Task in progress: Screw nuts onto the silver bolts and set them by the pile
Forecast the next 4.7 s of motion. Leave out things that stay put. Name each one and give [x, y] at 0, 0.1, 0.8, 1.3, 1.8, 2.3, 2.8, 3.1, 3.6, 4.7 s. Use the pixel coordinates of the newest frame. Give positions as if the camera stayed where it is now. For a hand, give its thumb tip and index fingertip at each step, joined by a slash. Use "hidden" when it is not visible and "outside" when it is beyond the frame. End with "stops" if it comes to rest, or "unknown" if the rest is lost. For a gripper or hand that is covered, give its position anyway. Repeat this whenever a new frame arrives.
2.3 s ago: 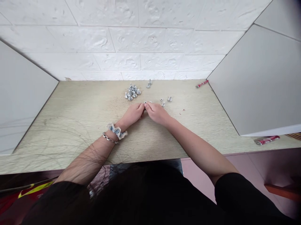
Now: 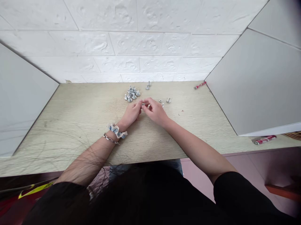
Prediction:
left hand: [142, 100]/[141, 110] [142, 100]/[141, 111] [143, 104]/[141, 112] [146, 108]/[145, 116] [145, 106]/[145, 114] [140, 101]/[140, 111] [139, 99]/[140, 109] [143, 99]/[143, 108] [148, 106]/[146, 111] [146, 104]/[145, 113]
right hand: [142, 107]/[142, 105] [142, 107]/[141, 104] [143, 112]/[142, 110] [147, 114]/[144, 113] [145, 112]/[143, 112] [142, 108]/[139, 104] [143, 106]/[143, 108] [144, 104]/[145, 104] [145, 108]/[142, 105] [145, 109]/[139, 107]

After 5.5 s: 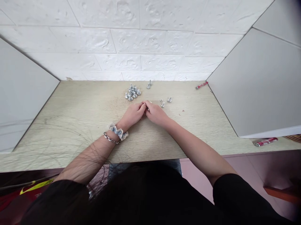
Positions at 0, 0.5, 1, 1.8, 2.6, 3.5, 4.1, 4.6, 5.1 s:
left hand: [145, 104]/[145, 113] [146, 108]/[147, 114] [145, 106]/[145, 114] [142, 110]/[147, 111] [146, 103]/[148, 102] [148, 104]/[146, 109] [143, 100]/[142, 108] [145, 102]/[144, 108] [144, 103]/[143, 109]
right hand: [145, 109]/[139, 106] [147, 112]/[142, 109] [144, 114]/[143, 110] [146, 110]/[145, 112] [145, 101]/[146, 98] [147, 97]/[148, 110] [144, 103]/[146, 107] [146, 102]/[146, 107] [145, 100]/[146, 111]

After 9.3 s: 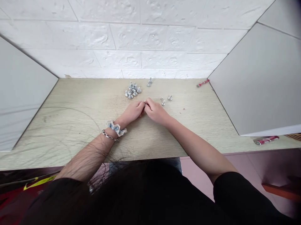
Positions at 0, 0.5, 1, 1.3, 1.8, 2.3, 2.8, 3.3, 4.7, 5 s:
right hand: [146, 106]/[147, 108] [146, 107]/[146, 109] [147, 108]/[145, 109] [147, 108]/[145, 109] [148, 109]/[145, 110] [148, 110]/[145, 110] [148, 110]/[145, 110] [149, 112]/[147, 110] [147, 100]/[147, 109] [147, 100]/[146, 109]

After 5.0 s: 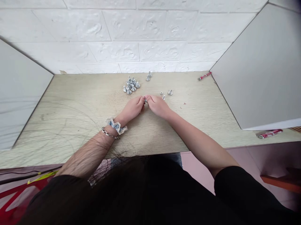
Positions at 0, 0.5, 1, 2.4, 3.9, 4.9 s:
right hand: [146, 95]/[145, 105] [144, 99]/[144, 106] [145, 102]/[143, 104] [146, 105]/[145, 102] [144, 98]/[145, 107] [144, 98]/[146, 105]

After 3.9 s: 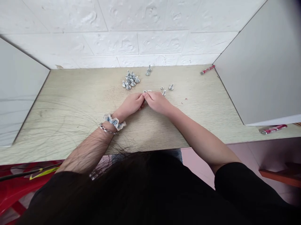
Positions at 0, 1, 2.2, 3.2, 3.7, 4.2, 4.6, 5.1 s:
left hand: [144, 95]/[143, 105] [142, 93]/[141, 101] [141, 94]/[142, 96] stops
right hand: [143, 93]/[145, 103] [143, 94]/[145, 101] [145, 95]/[142, 99] [145, 91]/[146, 98] [145, 88]/[146, 99] [148, 91]/[149, 90] [144, 91]/[146, 100] [143, 89]/[148, 101]

